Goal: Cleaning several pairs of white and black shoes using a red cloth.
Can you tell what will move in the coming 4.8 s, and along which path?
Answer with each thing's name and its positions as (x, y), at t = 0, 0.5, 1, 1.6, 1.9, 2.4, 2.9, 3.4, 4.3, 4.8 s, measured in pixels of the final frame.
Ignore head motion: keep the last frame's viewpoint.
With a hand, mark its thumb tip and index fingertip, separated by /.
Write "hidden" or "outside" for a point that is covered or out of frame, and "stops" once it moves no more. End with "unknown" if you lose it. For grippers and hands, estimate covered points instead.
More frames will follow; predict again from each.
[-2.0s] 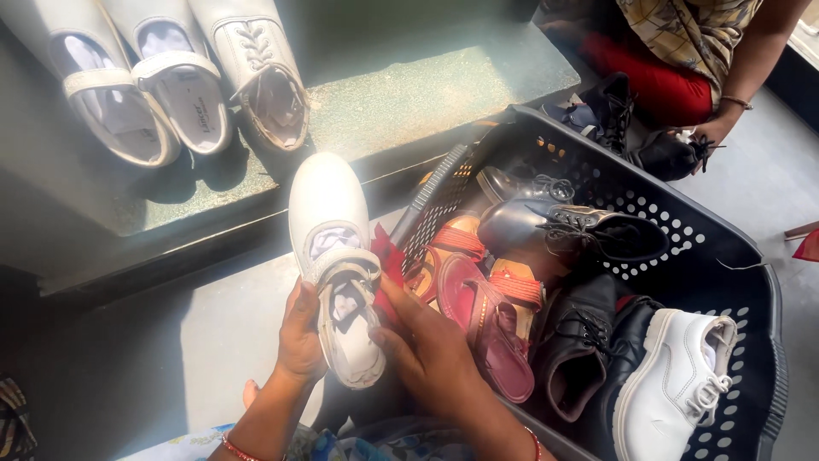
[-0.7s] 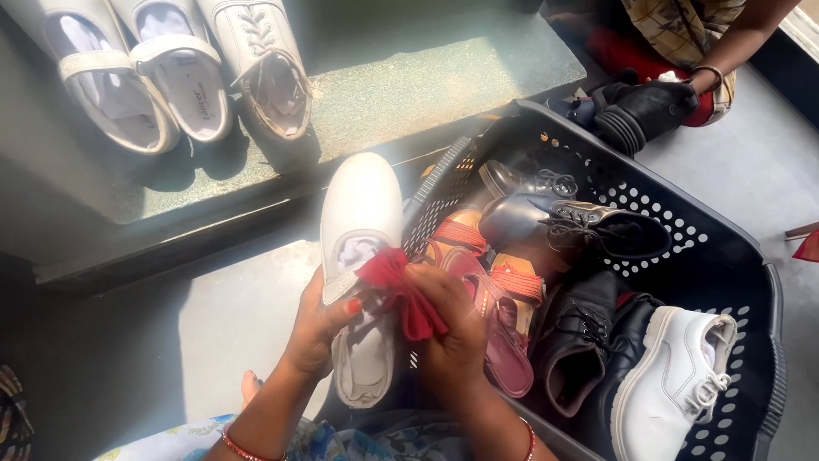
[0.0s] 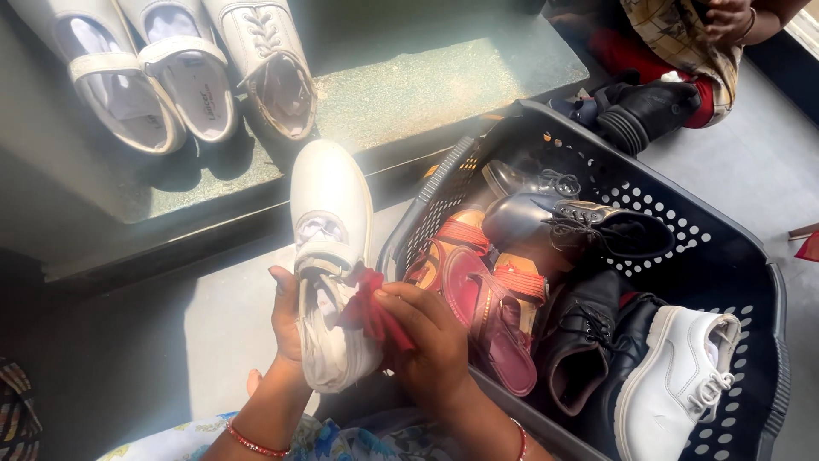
small white strap shoe: (331, 262) (397, 310) (429, 288) (400, 333) (391, 321) (326, 260) (319, 257) (320, 240) (304, 240) (322, 280)
red cloth: (374, 309) (475, 272) (374, 324) (460, 255) (436, 252) (371, 308) (369, 343) (350, 314) (314, 340) (334, 402)
left hand: (268, 271)/(343, 259) (369, 324)/(395, 280) (395, 375)/(394, 320) (401, 378)/(393, 307) (386, 334)/(395, 301) (282, 261)/(345, 251) (271, 248)/(335, 236) (281, 260)/(296, 234) (250, 253)/(292, 229) (288, 260)/(347, 257)
right hand: (378, 327)/(380, 297) (471, 279)/(471, 261) (401, 335)/(388, 309) (460, 273)/(460, 252) (444, 274)/(440, 244) (375, 330)/(374, 311) (370, 360)/(367, 348) (349, 364)/(333, 338) (338, 388)/(318, 360) (347, 419)/(344, 403)

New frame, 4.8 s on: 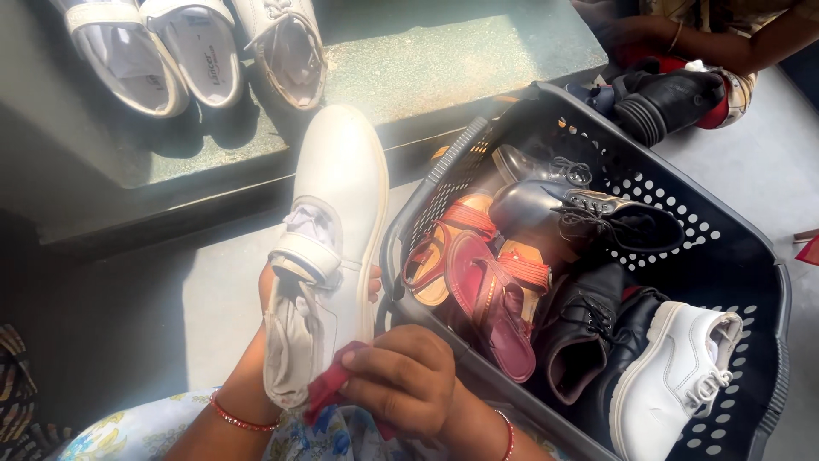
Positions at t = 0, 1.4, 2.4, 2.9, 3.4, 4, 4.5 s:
small white strap shoe: (325, 256) (379, 364) (387, 348) (400, 345) (397, 290) (308, 221) (286, 178)
red cloth: (333, 380) (412, 303) (406, 304) (414, 295) (441, 244) (337, 283) (321, 337)
left hand: (292, 234)/(352, 235) (392, 300)/(396, 334) (390, 375)/(395, 243) (398, 373)/(389, 235) (370, 282)/(360, 226) (266, 225)/(285, 207) (313, 227)/(259, 174)
right hand: (345, 398)/(343, 383) (411, 300)/(404, 278) (417, 306)/(402, 298) (430, 300)/(413, 290) (435, 258)/(443, 224) (332, 344)/(339, 278) (329, 300)/(346, 255)

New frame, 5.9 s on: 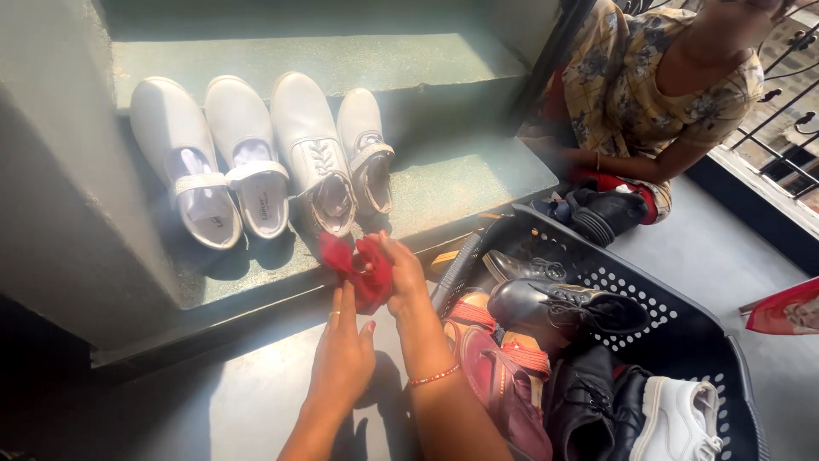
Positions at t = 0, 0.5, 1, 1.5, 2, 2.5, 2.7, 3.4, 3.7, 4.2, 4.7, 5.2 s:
red cloth: (358, 268) (546, 297) (552, 313) (505, 331) (421, 395) (469, 328) (494, 328) (448, 311) (453, 317) (358, 291) (364, 290) (372, 321)
shiny black lace-up shoe: (566, 309) (529, 308) (524, 296) (441, 336) (486, 343) (440, 363) (443, 362) (429, 356) (436, 363) (430, 314) (384, 304) (358, 376)
left hand: (370, 326)/(344, 280) (444, 402)/(454, 367) (445, 395)/(437, 341) (390, 370)/(379, 308) (434, 395)/(429, 345) (374, 390)/(372, 328) (379, 395)/(366, 319) (387, 377)/(368, 327) (385, 365)/(377, 324) (342, 294)/(360, 294) (325, 279)/(330, 279) (291, 314)/(300, 342)
right hand: (386, 235)/(371, 236) (545, 308)/(552, 286) (547, 301)/(555, 295) (496, 327)/(493, 311) (432, 379)/(424, 359) (492, 345)/(470, 313) (511, 343)/(496, 317) (441, 344)/(446, 317) (459, 328)/(457, 316) (358, 335)/(362, 298) (385, 319)/(369, 284) (310, 385)/(298, 335)

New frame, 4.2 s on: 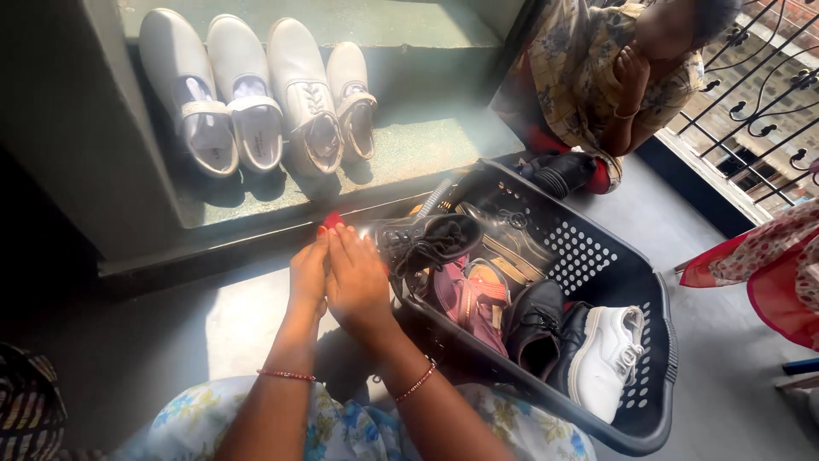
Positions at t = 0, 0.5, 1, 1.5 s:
red cloth: (333, 223) (341, 227) (349, 256) (357, 287)
shiny black lace-up shoe: (403, 243) (364, 236) (339, 298) (322, 300)
left hand: (319, 231)/(338, 234) (302, 218)/(309, 221) (269, 251)/(279, 281) (286, 263)/(297, 250)
right hand: (333, 265)/(337, 229) (362, 255)/(345, 221) (288, 313)/(274, 266) (343, 334)/(354, 287)

